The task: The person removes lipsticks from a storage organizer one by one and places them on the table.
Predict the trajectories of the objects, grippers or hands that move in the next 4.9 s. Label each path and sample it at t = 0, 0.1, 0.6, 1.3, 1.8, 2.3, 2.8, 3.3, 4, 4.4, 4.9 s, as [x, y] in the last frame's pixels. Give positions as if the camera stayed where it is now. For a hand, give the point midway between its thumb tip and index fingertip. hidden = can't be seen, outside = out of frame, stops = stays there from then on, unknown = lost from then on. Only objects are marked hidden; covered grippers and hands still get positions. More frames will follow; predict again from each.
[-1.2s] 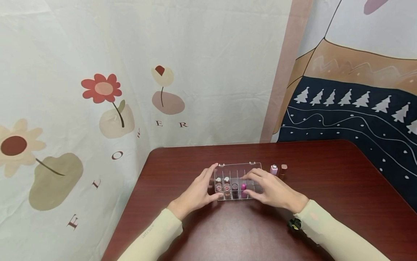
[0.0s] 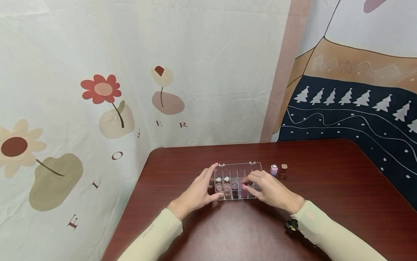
magenta pink lipstick: [244, 191] [244, 191] [244, 191] [244, 188] [245, 183] [250, 179] [256, 173] [265, 168] [279, 161] [289, 157] [297, 158]
right hand: [237, 187] [237, 187] [238, 187] [239, 186] [242, 181] [248, 178] [254, 172] [263, 166] [279, 159] [290, 154] [297, 156]

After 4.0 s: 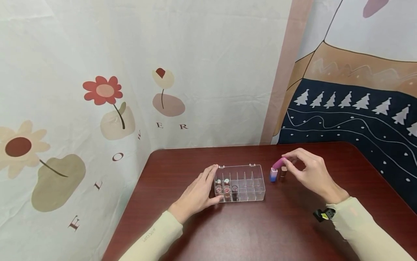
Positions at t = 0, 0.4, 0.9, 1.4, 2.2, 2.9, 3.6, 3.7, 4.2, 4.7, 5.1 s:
magenta pink lipstick: [279, 163] [289, 159] [297, 160] [297, 165] [292, 174] stops
right hand: [279, 161] [290, 157] [297, 158] [296, 162] [290, 170] [287, 172] [287, 170] [287, 169] [287, 167] [284, 166] [279, 167]

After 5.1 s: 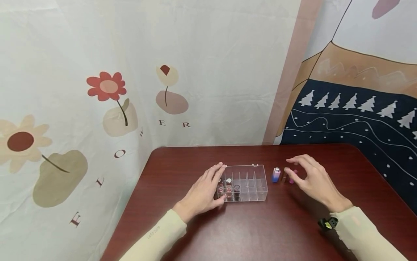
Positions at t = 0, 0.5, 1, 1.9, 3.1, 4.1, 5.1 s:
right hand: [283, 168] [274, 170] [261, 175] [241, 182] [231, 189] [231, 190] [232, 185]

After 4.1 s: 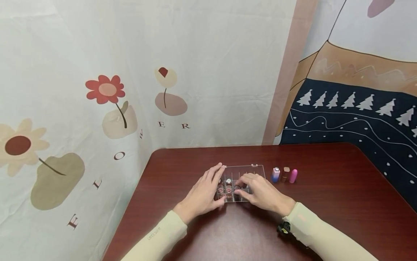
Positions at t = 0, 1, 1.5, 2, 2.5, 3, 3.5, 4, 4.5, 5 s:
black lipstick with clear cap: [237, 192] [238, 190] [237, 186] [241, 183] [246, 181] [253, 180] [261, 178] [270, 174] [280, 169] [291, 165]
right hand: [230, 190] [232, 185] [232, 183] [235, 181] [241, 178] [249, 175] [258, 173] [267, 169] [278, 165] [291, 160]

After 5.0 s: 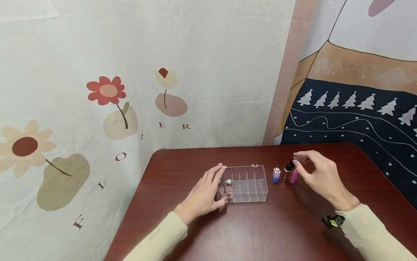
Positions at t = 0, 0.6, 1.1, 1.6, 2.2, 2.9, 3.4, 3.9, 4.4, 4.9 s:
black lipstick with clear cap: [291, 165] [301, 161] [304, 164] [304, 171] [303, 176] stops
right hand: [291, 160] [300, 157] [303, 160] [301, 167] [299, 172] [298, 170] [298, 167] [291, 168] [284, 168] [272, 170]

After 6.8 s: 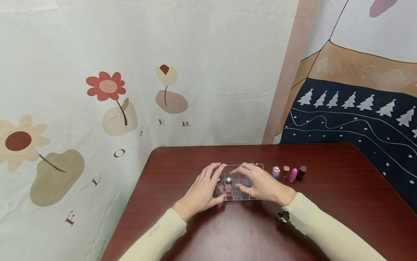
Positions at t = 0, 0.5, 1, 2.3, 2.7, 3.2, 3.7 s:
right hand: [228, 181] [224, 183] [220, 189] [221, 189] [221, 188] [222, 186] [224, 184]

